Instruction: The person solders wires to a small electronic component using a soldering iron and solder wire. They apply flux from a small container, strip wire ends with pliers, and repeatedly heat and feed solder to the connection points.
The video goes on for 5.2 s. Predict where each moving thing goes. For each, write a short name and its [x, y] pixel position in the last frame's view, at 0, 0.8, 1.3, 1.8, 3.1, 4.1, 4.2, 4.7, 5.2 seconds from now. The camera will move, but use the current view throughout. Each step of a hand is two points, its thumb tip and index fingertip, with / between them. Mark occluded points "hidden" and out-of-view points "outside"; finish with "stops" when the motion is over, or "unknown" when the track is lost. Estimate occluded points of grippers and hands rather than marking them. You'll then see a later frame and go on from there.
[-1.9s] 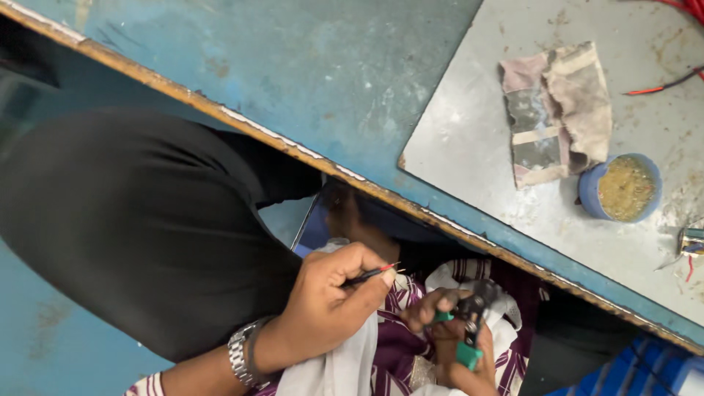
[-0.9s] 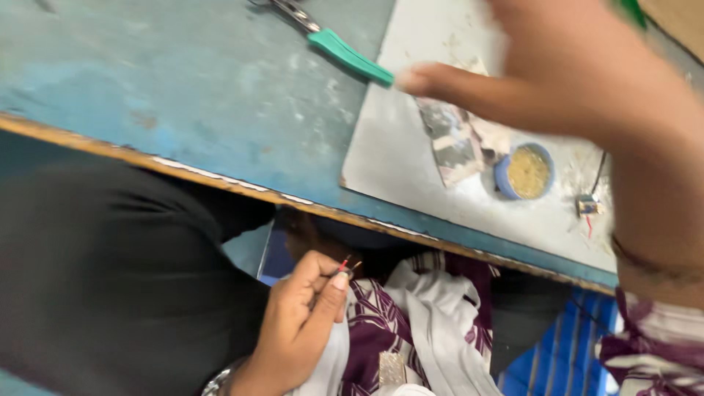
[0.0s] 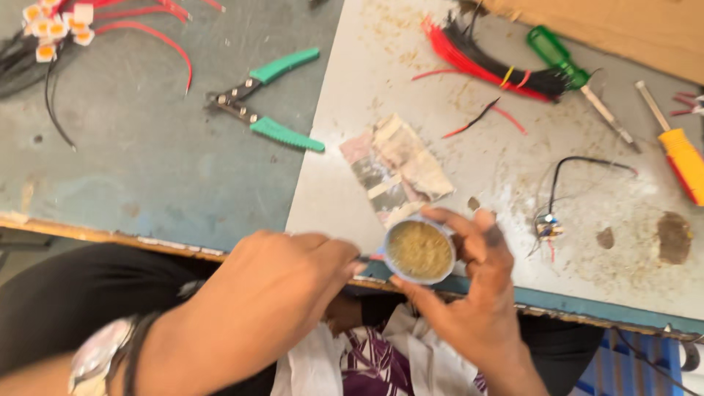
small blue flux cup: [419, 250] [481, 248] [488, 251] [488, 250] [480, 249] [440, 263] [439, 264] [430, 270] [425, 268]
red and black cable with connector: [363, 259] [384, 274] [411, 265] [410, 264] [332, 229] [338, 239] [338, 237] [332, 234] [328, 232]
left hand: [348, 276]/[336, 268] [367, 273]/[359, 263] [387, 256]/[376, 236] [388, 257]/[386, 238] [392, 278]/[393, 243] [397, 266]/[394, 241] [396, 266]/[393, 242] [395, 263]/[391, 239] [391, 258]/[388, 232]
right hand: [401, 274]/[467, 206] [467, 264]/[607, 255] [472, 273]/[640, 272] [471, 279]/[662, 259] [466, 281]/[654, 241] [419, 292]/[565, 215] [418, 295]/[562, 216] [415, 298]/[548, 219] [411, 294]/[540, 220]

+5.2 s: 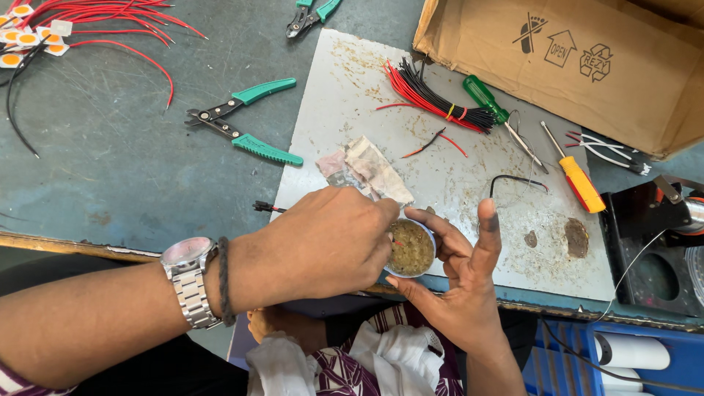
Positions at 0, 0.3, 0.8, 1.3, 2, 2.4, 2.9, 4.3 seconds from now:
red and black cable with connector: [324, 224] [319, 220] [318, 225] [323, 227] [347, 218] [331, 197] [318, 181] [308, 184]
left hand: [379, 242]/[374, 223] [374, 237]/[364, 224] [378, 257]/[368, 227] [383, 248]/[372, 231] [374, 229]/[363, 225] [370, 217]/[364, 207] [358, 224]/[358, 208] [336, 235]/[352, 214]
right hand: [392, 280]/[488, 204] [390, 277]/[486, 205] [384, 270]/[462, 217] [390, 262]/[475, 211] [407, 272]/[512, 199] [407, 271]/[497, 186] [417, 262]/[490, 175] [410, 272]/[483, 177]

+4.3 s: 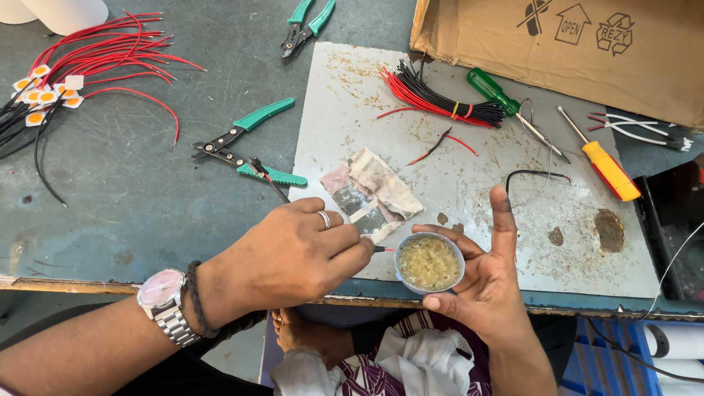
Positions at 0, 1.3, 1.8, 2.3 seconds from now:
small blue flux cup: [429, 263] [452, 207] stops
red and black cable with connector: [311, 220] [380, 349] outside [398, 353]
left hand: [345, 270]/[358, 247] [414, 336]/[396, 336] outside [417, 355]/[413, 356]

